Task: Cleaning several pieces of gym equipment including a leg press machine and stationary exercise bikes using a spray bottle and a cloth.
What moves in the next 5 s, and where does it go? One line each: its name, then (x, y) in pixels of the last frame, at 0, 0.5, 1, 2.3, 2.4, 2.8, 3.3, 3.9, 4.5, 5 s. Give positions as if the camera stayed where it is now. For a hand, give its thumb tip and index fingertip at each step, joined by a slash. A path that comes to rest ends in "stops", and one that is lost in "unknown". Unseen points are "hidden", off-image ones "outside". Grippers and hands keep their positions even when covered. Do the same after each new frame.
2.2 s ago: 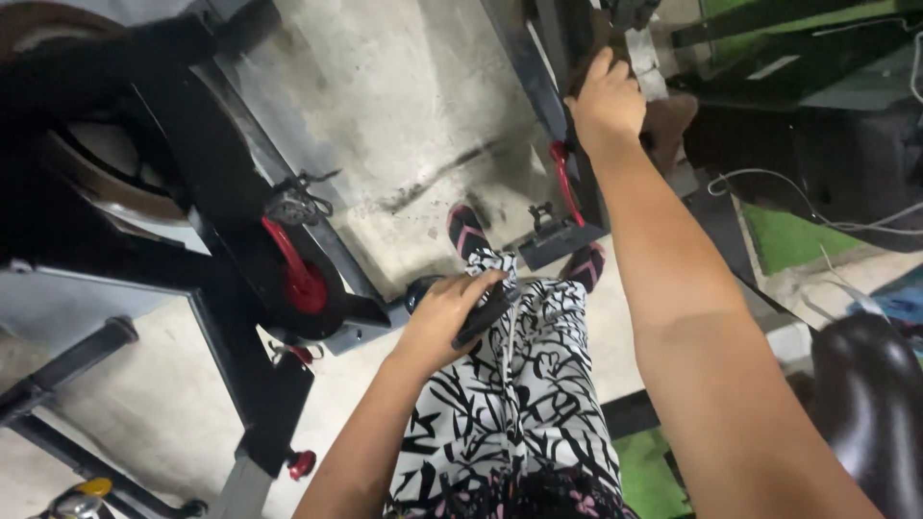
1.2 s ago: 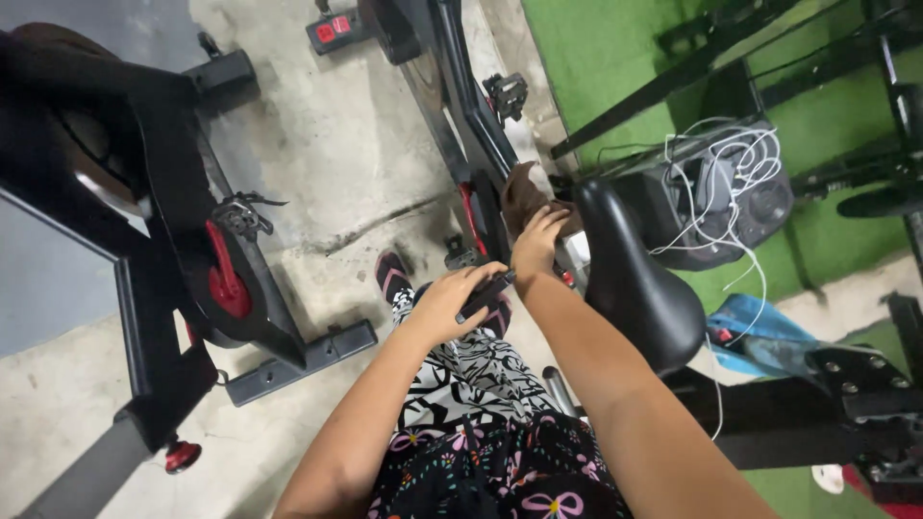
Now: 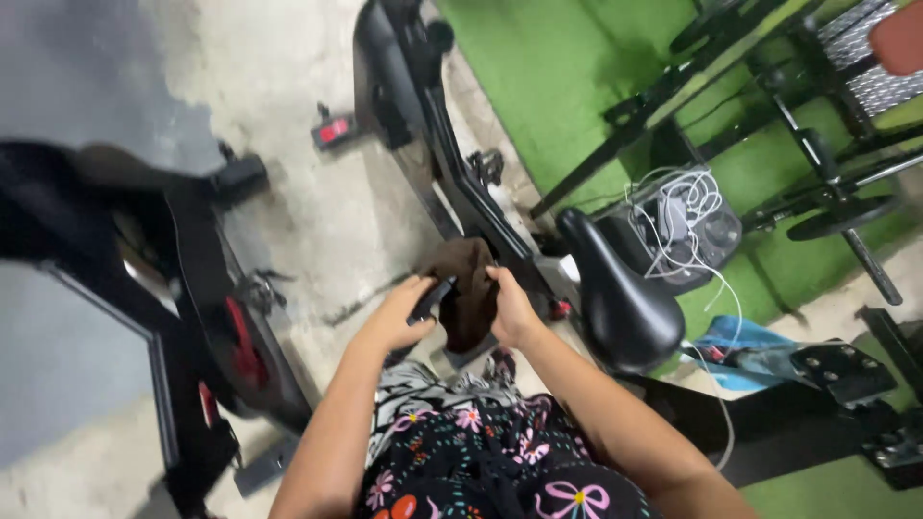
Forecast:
brown cloth: (464, 288) (424, 270) (399, 296) (451, 174) (452, 147) (442, 90) (454, 109) (462, 142) (477, 180) (509, 166)
black spray bottle: (427, 303) (385, 296) (363, 295) (393, 94) (408, 78) (439, 51) (455, 49) (452, 58) (445, 60) (441, 58)
left hand: (430, 323)/(434, 282) (385, 310)/(403, 276) (360, 308)/(378, 273) (399, 106)/(426, 75) (415, 90)/(439, 61) (446, 64)/(468, 40) (462, 55)/(469, 49) (459, 62)/(460, 55) (450, 68)/(449, 54) (444, 79)/(469, 28)
right hand: (489, 269)/(464, 272) (421, 274)/(424, 261) (412, 284)/(404, 275) (467, 157)/(456, 154) (471, 124)/(461, 120) (429, 114)/(438, 115) (446, 109)/(429, 121) (447, 146)/(441, 146) (459, 189)/(467, 199) (535, 177)/(527, 166)

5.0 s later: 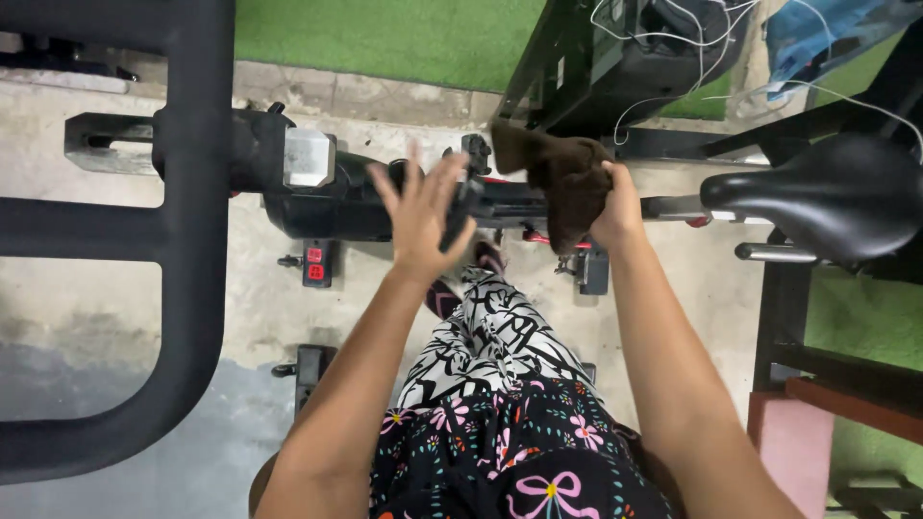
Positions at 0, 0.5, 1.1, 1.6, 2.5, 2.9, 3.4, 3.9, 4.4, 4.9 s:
brown cloth: (562, 176) (563, 128) (536, 90) (554, 172) (488, 173) (512, 108) (485, 149) (447, 92) (467, 147) (460, 117)
black spray bottle: (459, 209) (520, 167) (485, 103) (454, 87) (439, 79) (440, 69) (436, 68) stops
left hand: (473, 215)/(456, 159) (526, 187)/(525, 146) (480, 127)/(500, 78) (452, 109)/(462, 58) (443, 97)/(445, 46) (439, 92)/(443, 35) (436, 90)/(439, 34) stops
right hand: (603, 162)/(574, 156) (602, 125)/(568, 109) (570, 76)/(537, 72) (528, 179)/(540, 185) (475, 177)/(474, 190) (530, 103)/(524, 110) (468, 191)/(455, 176) (447, 133)/(442, 119) (484, 172)/(481, 167) (469, 170)/(452, 151)

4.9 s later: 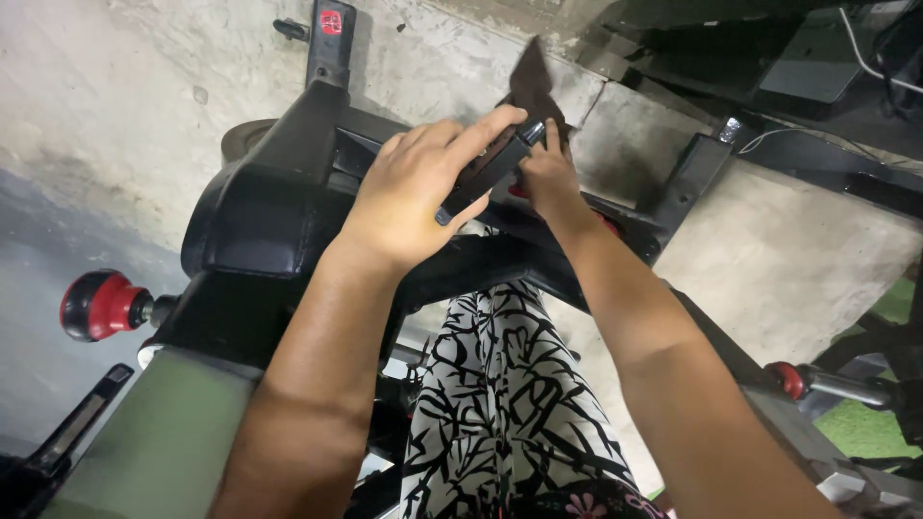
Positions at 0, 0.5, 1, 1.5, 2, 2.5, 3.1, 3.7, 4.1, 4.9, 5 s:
brown cloth: (534, 94) (552, 177) (518, 190) (499, 199) (481, 207) (530, 236) (723, 322) (440, 299) (451, 464) (164, 497) (185, 510)
black spray bottle: (487, 173) (494, 162) (501, 149) (492, 152) (471, 117) (550, 201) (670, 482) outside outside outside outside
left hand: (483, 197)/(514, 108) (489, 191)/(519, 98) (505, 169)/(525, 71) (501, 173)/(513, 66) (490, 121)/(489, 23) (561, 212)/(617, 140) (686, 480)/(804, 482) outside unknown
right hand: (520, 181)/(505, 145) (552, 225)/(575, 231) (439, 159)/(429, 141) (483, 146)/(468, 158) (408, 234)/(396, 222) (531, 296)/(525, 273) (625, 321)/(644, 301) (477, 341)/(492, 308) (476, 422)/(466, 377) outside/(158, 464) outside/(166, 486)

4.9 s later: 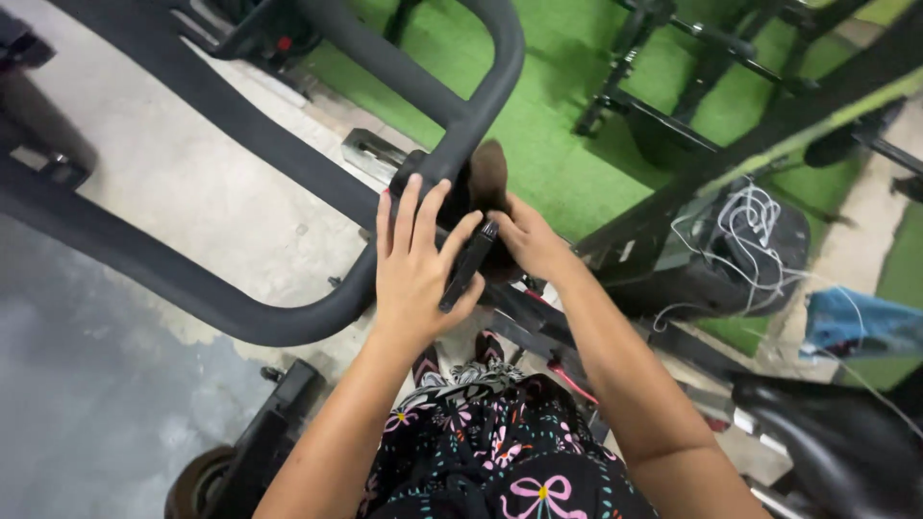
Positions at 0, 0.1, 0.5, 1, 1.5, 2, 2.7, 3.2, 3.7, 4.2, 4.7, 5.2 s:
brown cloth: (490, 187) (492, 197) (516, 203) (458, 231) (454, 250) (466, 238) (432, 202) (511, 317) (503, 334) (455, 334) (474, 294) (434, 233)
black spray bottle: (467, 267) (472, 267) (493, 267) (490, 261) (496, 261) (498, 258) (495, 261) (493, 258) (474, 312) (398, 360) (349, 388) (355, 383)
left hand: (474, 275)/(476, 211) (483, 279)/(484, 204) (499, 270)/(512, 206) (502, 257)/(506, 222) (507, 252)/(510, 228) (493, 239)/(511, 223) (492, 237)/(512, 226) (507, 251)/(509, 224) (484, 312)/(492, 280) (406, 365)/(409, 334) (358, 394)/(353, 364) (365, 386)/(350, 356)
right hand: (491, 209)/(481, 187) (496, 213)/(481, 194) (539, 182)/(524, 175) (463, 236)/(449, 240) (435, 216)/(420, 232) (456, 250)/(439, 244) (445, 249)/(441, 239) (514, 289)/(504, 298) (526, 292)/(513, 298) (482, 319)/(471, 310) (458, 333)/(455, 309) (426, 248)/(421, 229)

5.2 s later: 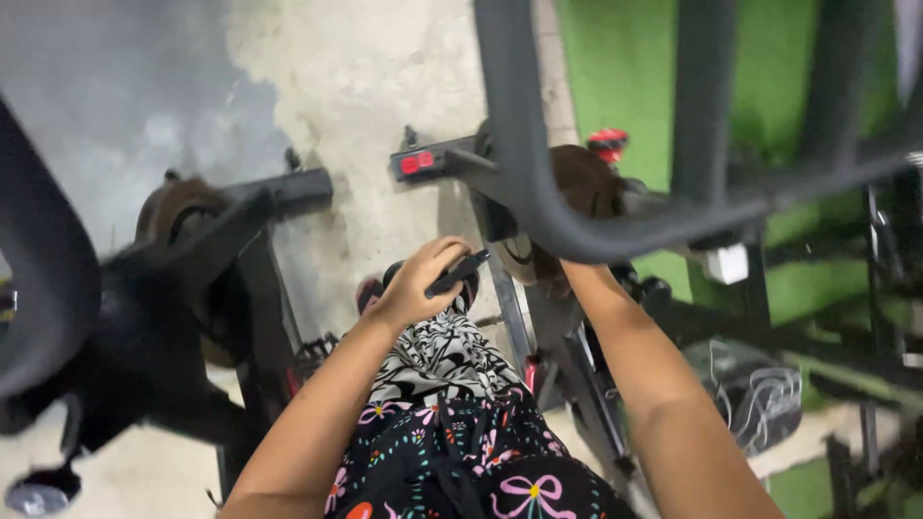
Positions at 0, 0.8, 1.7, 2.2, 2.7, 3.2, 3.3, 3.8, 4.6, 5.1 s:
brown cloth: (580, 195) (528, 203) (504, 164) (544, 193) (618, 259) (803, 239) (768, 183) (793, 185) (741, 243) outside
black spray bottle: (453, 277) (451, 274) (409, 247) (457, 253) (518, 315) (600, 289) (594, 289) (596, 280) (582, 292) (691, 272)
left hand: (458, 286)/(469, 251) (465, 284)/(464, 243) (422, 263)/(424, 221) (469, 266)/(485, 232) (519, 332)/(569, 296) (601, 313)/(659, 266) (597, 312)/(648, 264) (587, 306)/(605, 266) (595, 313)/(620, 273) (680, 306)/(716, 254)
right hand: (561, 200)/(572, 181) (509, 202)/(511, 186) (495, 169)/(495, 148) (530, 192)/(535, 179) (660, 269)/(651, 255) (785, 283)/(793, 254) (723, 215)/(768, 179) (682, 102)/(711, 142) (714, 267)/(742, 247) (899, 175)/(891, 168)

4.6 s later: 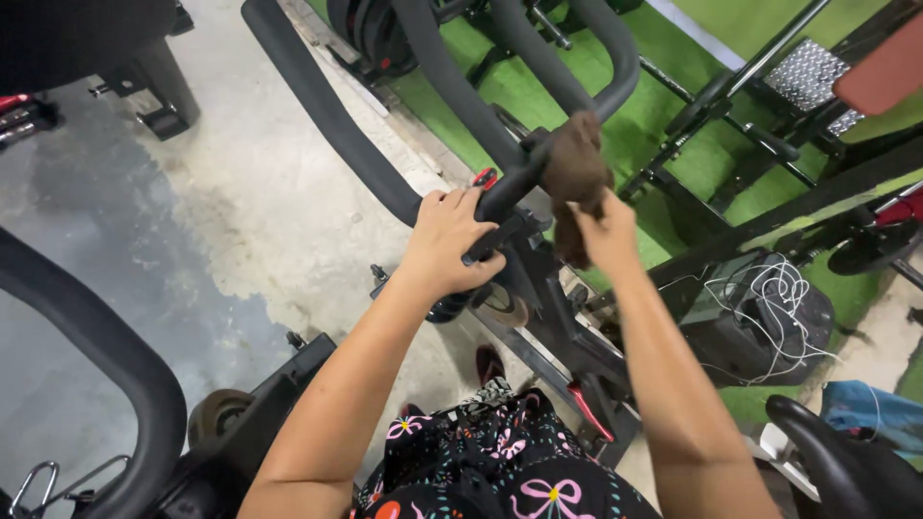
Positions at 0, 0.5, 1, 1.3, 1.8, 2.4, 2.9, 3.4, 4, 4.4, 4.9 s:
brown cloth: (577, 180) (660, 83) (609, 86) (581, 85) (602, 90) (664, 132) (599, 93) (599, 108) (624, 116) (589, 69) (568, 60)
black spray bottle: (483, 257) (542, 208) (543, 208) (541, 206) (536, 204) (553, 197) (572, 178) (575, 171) (579, 165) stops
left hand: (499, 264)/(497, 231) (551, 230)/(549, 189) (554, 227)/(544, 198) (554, 222)/(545, 197) (548, 223)/(537, 191) (564, 214)/(568, 178) (581, 194)/(581, 168) (587, 185)/(585, 166) (592, 182)/(592, 170) (596, 183)/(595, 169) (597, 179)/(596, 160)
right hand: (575, 203)/(581, 182) (613, 94)/(620, 93) (519, 95)/(561, 70) (541, 63)/(543, 77) (574, 115)/(580, 109) (702, 95)/(684, 88) (580, 83)/(615, 62) (596, 53)/(624, 41) (627, 86)/(619, 85) (550, 50)/outside outside

